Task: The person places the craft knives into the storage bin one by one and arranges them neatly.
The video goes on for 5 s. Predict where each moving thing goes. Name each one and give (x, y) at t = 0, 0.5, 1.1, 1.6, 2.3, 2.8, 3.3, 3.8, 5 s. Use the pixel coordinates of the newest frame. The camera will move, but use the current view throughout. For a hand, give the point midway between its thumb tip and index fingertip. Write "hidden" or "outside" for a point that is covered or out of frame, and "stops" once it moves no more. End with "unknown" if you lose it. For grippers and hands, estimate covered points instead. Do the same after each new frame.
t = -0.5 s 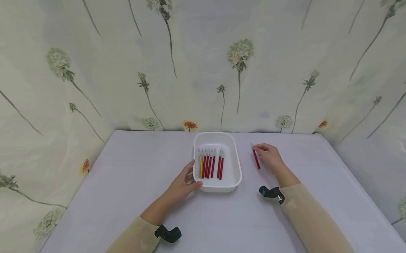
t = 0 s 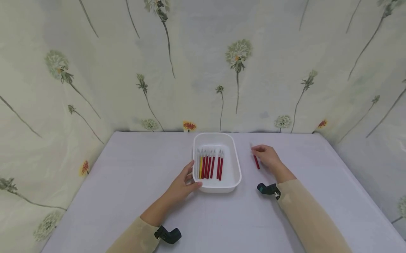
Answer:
red craft knife with clear cap: (255, 157) (256, 158) (257, 158) (258, 161) (257, 164) (255, 163) (247, 161) (233, 160) (216, 160)
right hand: (259, 150) (259, 152) (261, 152) (262, 155) (261, 157) (259, 155) (251, 153) (238, 152) (223, 155)

